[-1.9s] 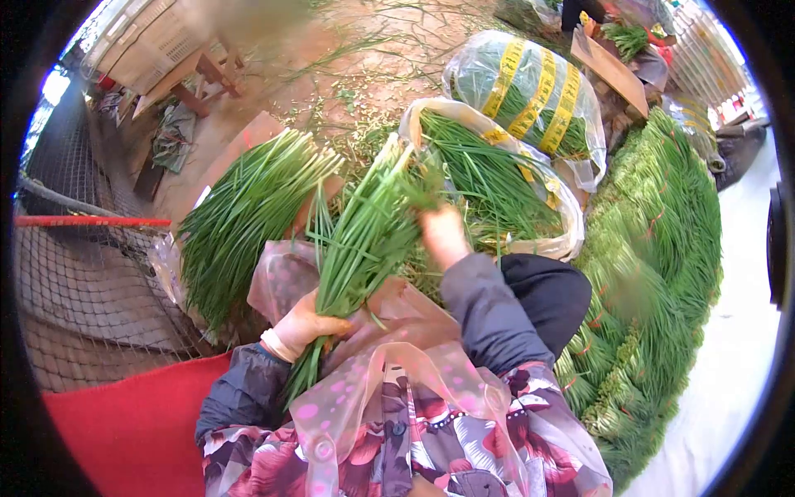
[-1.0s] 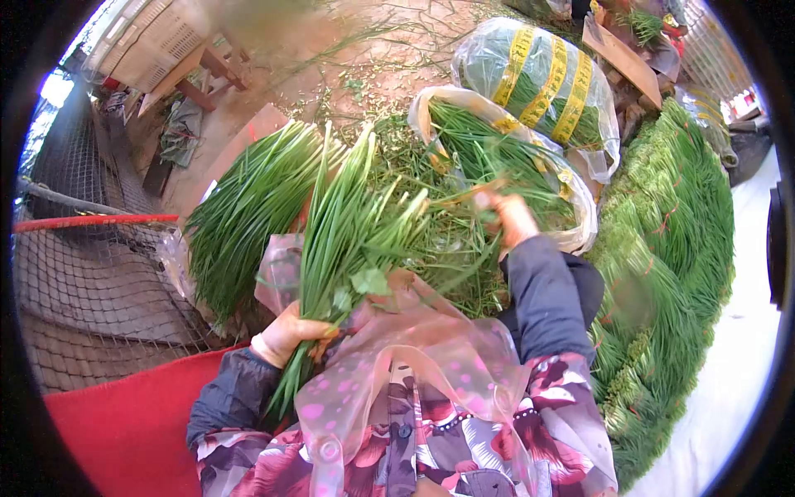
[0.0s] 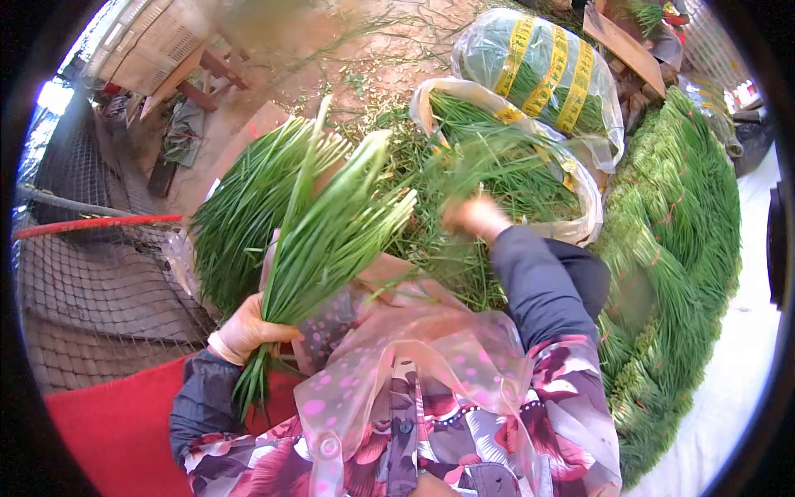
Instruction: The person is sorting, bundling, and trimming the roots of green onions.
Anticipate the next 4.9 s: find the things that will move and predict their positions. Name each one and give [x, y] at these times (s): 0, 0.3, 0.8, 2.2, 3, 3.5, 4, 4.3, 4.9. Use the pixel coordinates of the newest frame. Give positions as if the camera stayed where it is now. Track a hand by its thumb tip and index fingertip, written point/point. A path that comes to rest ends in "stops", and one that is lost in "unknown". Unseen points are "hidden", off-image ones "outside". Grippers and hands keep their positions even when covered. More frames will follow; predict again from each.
handful of green onions: [318, 248] [344, 187] [403, 209] [328, 256] [308, 285] [321, 271] [317, 286] [323, 281] [308, 277]
left hand: [298, 330]/[301, 310] [303, 200]/[315, 141] [384, 282]/[356, 203] [315, 316]/[311, 284] [293, 343]/[296, 316] [303, 338]/[305, 308] [295, 345]/[297, 316] [302, 338]/[305, 307] [294, 336]/[290, 306]
right hand: [435, 254]/[439, 226] [409, 289]/[371, 236] [427, 187]/[401, 175] [354, 239]/[359, 226] [581, 157]/[581, 170] [380, 244]/[368, 218] [393, 216]/[386, 185] [367, 216]/[362, 210] [441, 204]/[443, 181]

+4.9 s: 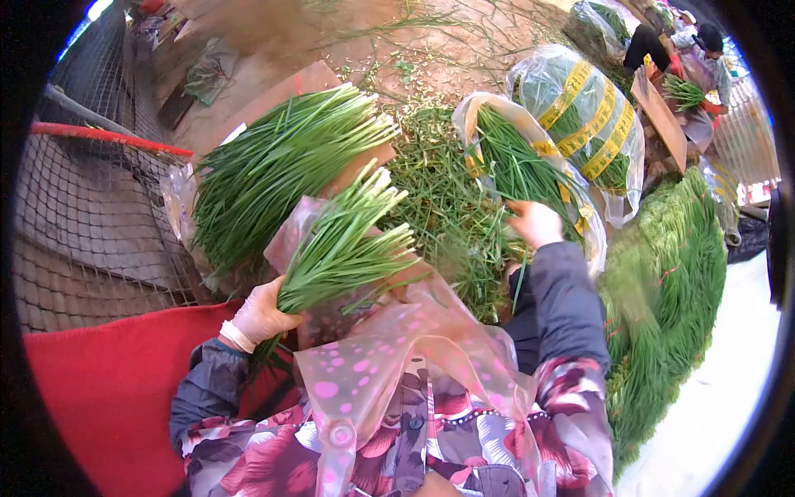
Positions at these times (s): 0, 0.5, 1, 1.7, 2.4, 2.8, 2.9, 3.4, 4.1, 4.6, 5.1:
handful of green onions: [335, 255] [348, 273] [368, 282] [347, 272] [362, 248] [362, 233] [359, 232] [359, 243] [385, 277] [398, 251] [390, 232]
left hand: [306, 315]/[306, 281] [309, 315]/[304, 287] [322, 322]/[321, 299] [314, 330]/[315, 301] [324, 292]/[323, 262] [323, 284]/[319, 255] [324, 284]/[320, 255] [321, 295]/[321, 261] [345, 338]/[360, 298] [375, 322]/[381, 302] [371, 313]/[374, 280]
right hand: [487, 217]/[492, 196] [489, 225]/[498, 209] [461, 190]/[458, 189] [481, 176]/[477, 180] [401, 208]/[399, 202] [478, 171]/[474, 186] [442, 175]/[438, 194] [491, 206]/[498, 190] [552, 175]/[539, 177] [577, 174]/[565, 181] [536, 168]/[528, 157]

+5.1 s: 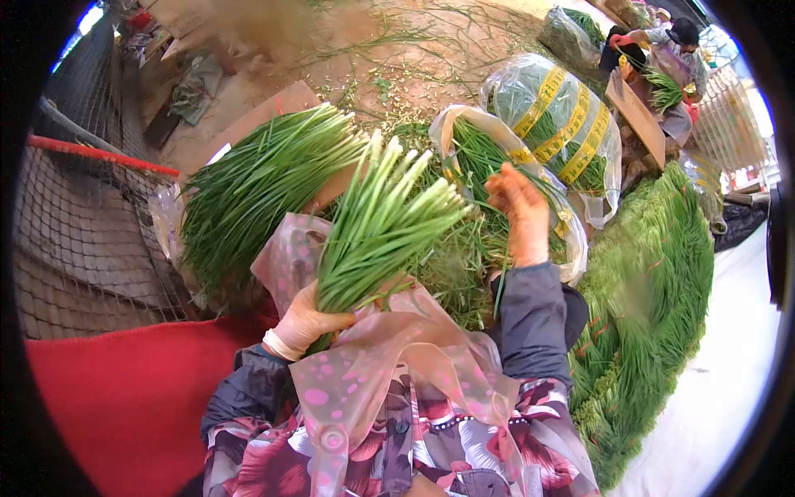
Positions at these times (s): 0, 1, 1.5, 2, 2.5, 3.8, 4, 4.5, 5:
handful of green onions: [369, 242] [301, 223] [427, 183] [449, 242] [428, 270] [443, 280] [426, 283] [331, 179] [484, 175]
left hand: [355, 320]/[356, 289] [303, 300]/[301, 263] [414, 260]/[415, 198] [405, 223]/[436, 181] [428, 221]/[444, 187] [371, 199]/[402, 190] [395, 217]/[409, 192] [391, 181]/[382, 153] [464, 318]/[481, 278]
right hand: [505, 172]/[497, 163] [522, 250]/[520, 245] [448, 169]/[412, 162] [474, 272]/[418, 263] [448, 261]/[438, 256] [388, 231]/[387, 214] [406, 197]/[400, 197] [504, 263]/[530, 243] [518, 203]/[475, 184]

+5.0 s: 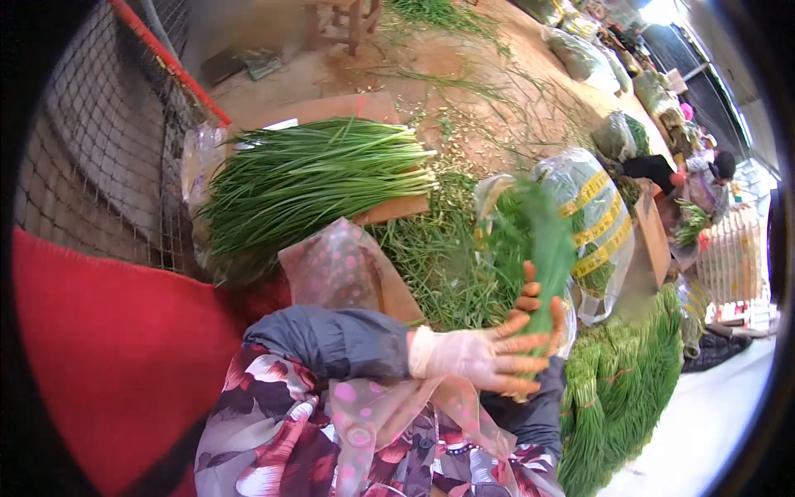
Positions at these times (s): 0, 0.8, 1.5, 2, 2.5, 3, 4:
handful of green onions: [549, 267] [304, 126] hidden hidden hidden hidden hidden
large bundle of green onions: [313, 174] [313, 174] [363, 159] [341, 165] [334, 162] [321, 171] [321, 171]
left hand: [500, 377]/[536, 352] [319, 137]/[328, 130] [386, 152]/[377, 123] [369, 191]/[370, 133] [360, 178]/[368, 129] [361, 180]/[368, 130] [364, 184]/[366, 132]
right hand: [569, 300]/[536, 270] [375, 147]/[350, 109] [399, 212]/[401, 210] [406, 210]/[400, 205] [369, 210]/[370, 209] [438, 269]/[436, 267] [391, 147]/[406, 152]

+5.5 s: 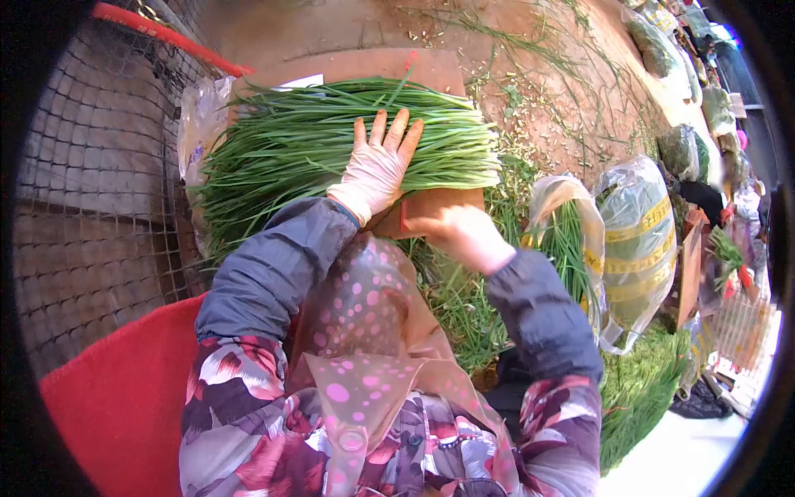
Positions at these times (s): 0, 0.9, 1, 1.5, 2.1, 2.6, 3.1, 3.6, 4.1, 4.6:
large bundle of green onions: [342, 149] [342, 149] [342, 149] [342, 149] [367, 158] [348, 193] [343, 192] [341, 193] [350, 195] [342, 197]
red tie strip: [405, 216] [397, 164] [396, 163] [403, 171] [418, 151] [412, 211] [415, 192] [409, 193] [394, 233] [403, 184]
left hand: [401, 181]/[415, 119] [404, 183]/[410, 162] [406, 176]/[409, 166] [399, 159]/[402, 142] [432, 85]/[434, 72] [409, 168]/[416, 156] [382, 162]/[381, 149] [397, 140]/[381, 132] [403, 142]/[395, 138] [399, 151]/[397, 148]
right hand: [428, 233]/[414, 223] [394, 166]/[398, 170] [390, 166]/[396, 165] [398, 186]/[400, 178] [406, 159]/[416, 154] [415, 213]/[423, 206] [408, 206]/[415, 193] [407, 210]/[416, 197] [407, 224]/[408, 218] [399, 167]/[397, 175]

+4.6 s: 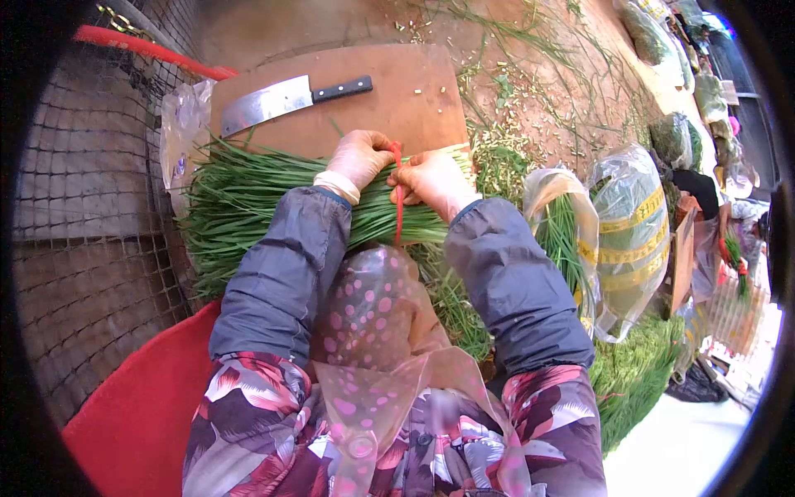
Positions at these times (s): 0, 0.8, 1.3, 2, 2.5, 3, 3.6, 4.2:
large bundle of green onions: [333, 201] [335, 205] [336, 204] [332, 203] [354, 198] [356, 205] [330, 203] [337, 199]
red tie strip: [399, 193] [402, 191] [402, 189] [399, 198] [408, 217] [403, 176] [396, 196] [395, 190]
left hand: [393, 156]/[390, 152] [399, 159]/[392, 152] [397, 163]/[396, 156] [389, 158]/[389, 157] [413, 204]/[416, 202] [404, 214]/[401, 198] [268, 163]/[254, 156] [261, 104]/[258, 107]
right hand: [394, 175]/[392, 183] [395, 171]/[395, 183] [394, 168]/[401, 177] [391, 174]/[404, 165] [410, 240]/[407, 149] [398, 214]/[398, 199] [421, 212]/[432, 167] [402, 224]/[395, 217]

